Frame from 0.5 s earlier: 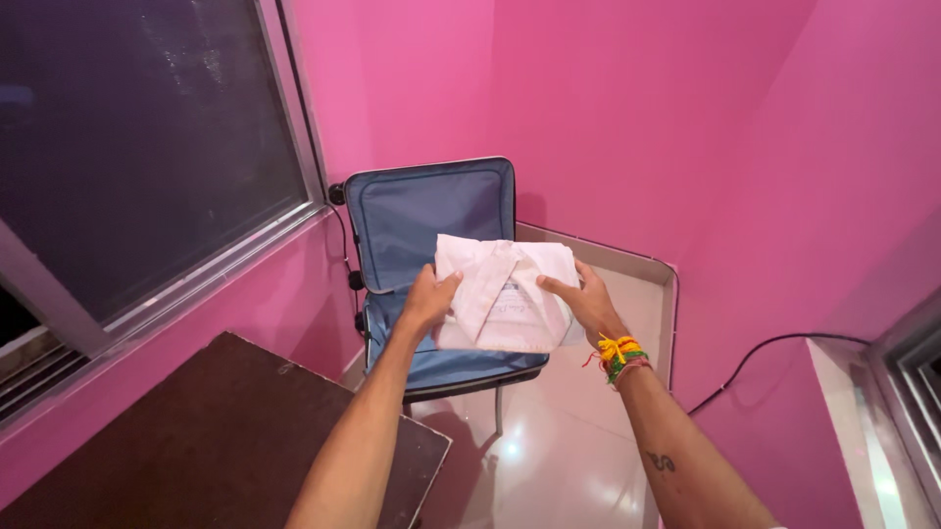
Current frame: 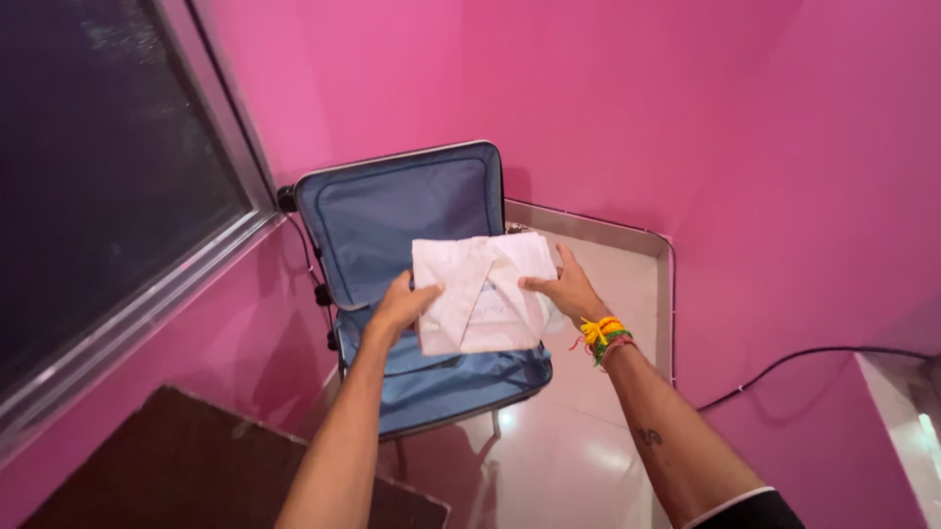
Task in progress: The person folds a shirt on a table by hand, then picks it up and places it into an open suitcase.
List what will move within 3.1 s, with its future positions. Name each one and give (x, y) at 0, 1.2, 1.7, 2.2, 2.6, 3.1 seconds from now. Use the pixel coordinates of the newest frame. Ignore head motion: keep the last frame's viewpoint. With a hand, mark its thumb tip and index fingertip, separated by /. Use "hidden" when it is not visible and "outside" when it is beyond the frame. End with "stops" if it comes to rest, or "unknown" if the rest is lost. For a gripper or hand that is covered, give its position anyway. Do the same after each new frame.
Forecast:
folded pale pink shirt: (481, 294) (478, 319) stops
left hand: (436, 289)/(427, 280) (473, 283)/(468, 263) (457, 312)/(459, 321) (465, 339)/(441, 325) (456, 349)/(444, 338) (436, 374)/(434, 366)
right hand: (524, 284)/(557, 245) (488, 304)/(484, 302) (507, 311)/(499, 306) (495, 336)/(492, 307) (493, 339)/(494, 312) (497, 368)/(492, 351)

